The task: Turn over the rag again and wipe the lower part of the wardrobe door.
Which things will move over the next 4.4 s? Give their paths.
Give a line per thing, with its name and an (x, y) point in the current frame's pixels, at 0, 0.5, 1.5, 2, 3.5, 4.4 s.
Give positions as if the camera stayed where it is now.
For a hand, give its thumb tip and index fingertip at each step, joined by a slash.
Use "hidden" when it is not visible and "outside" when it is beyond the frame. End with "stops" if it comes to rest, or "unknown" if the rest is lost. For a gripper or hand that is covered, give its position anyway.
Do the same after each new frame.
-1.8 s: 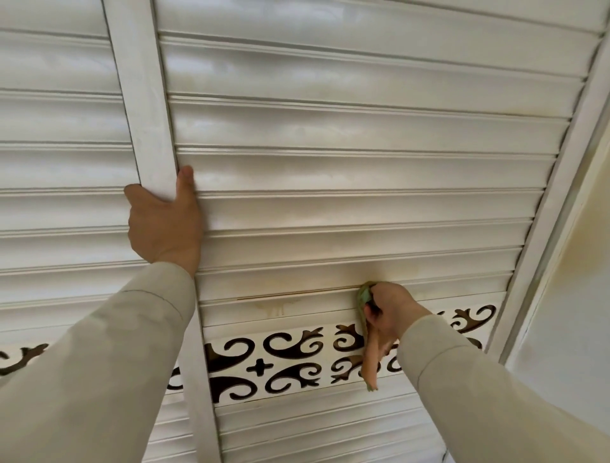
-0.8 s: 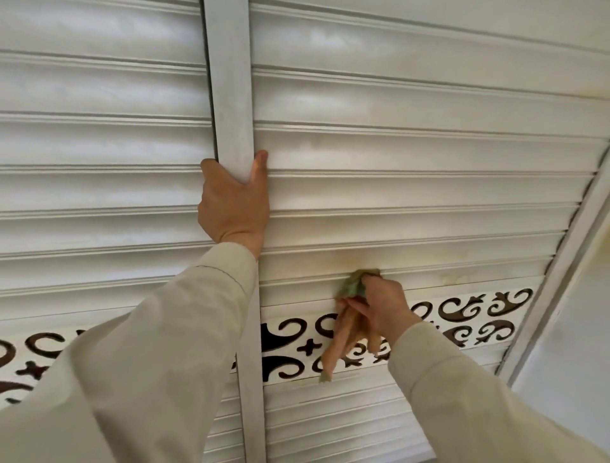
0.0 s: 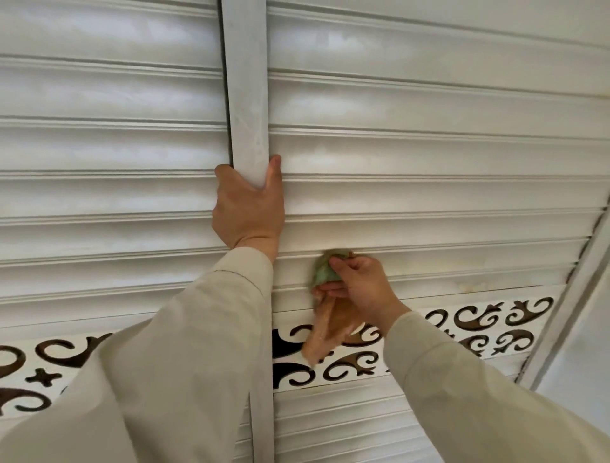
green and orange rag: (331, 301) (379, 287) (471, 291) (532, 287) (478, 275) (586, 258)
left hand: (273, 156)/(238, 180) (272, 155)/(234, 182) (438, 185)/(424, 204) (475, 189)/(455, 209) (460, 191)/(452, 207) (457, 189)/(453, 206)
right hand: (329, 260)/(326, 268) (368, 265)/(368, 270) (455, 256)/(454, 265) (551, 250)/(542, 251) (488, 237)/(479, 240) outside/(602, 221)

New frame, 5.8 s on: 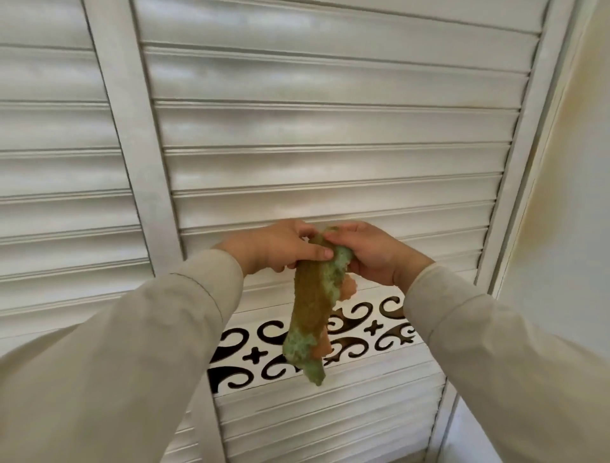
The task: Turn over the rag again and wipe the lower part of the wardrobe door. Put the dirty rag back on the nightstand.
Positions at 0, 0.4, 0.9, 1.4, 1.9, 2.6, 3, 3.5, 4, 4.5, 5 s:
green and orange rag: (315, 301) (311, 337) (468, 433) outside outside outside outside outside outside outside outside
left hand: (335, 253)/(328, 248) (333, 318)/(328, 311) (419, 403)/(424, 403) outside outside outside outside outside outside outside outside
right hand: (321, 236)/(314, 245) (357, 293)/(371, 299) (523, 438)/(534, 455) outside outside outside outside outside outside outside outside

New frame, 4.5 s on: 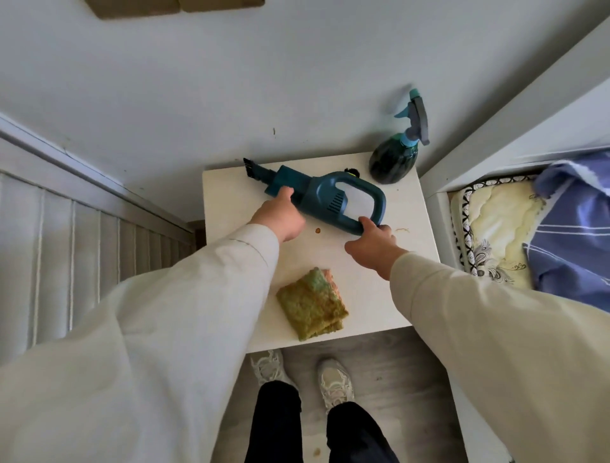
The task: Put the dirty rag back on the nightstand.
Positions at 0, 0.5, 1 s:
teal handheld vacuum cleaner: (321, 197) (285, 175) (284, 178)
left hand: (295, 218)/(290, 184) (264, 208)/(250, 179) (290, 300)/(288, 305)
right hand: (351, 243)/(358, 220) (322, 196)/(336, 170) (322, 285)/(319, 282)

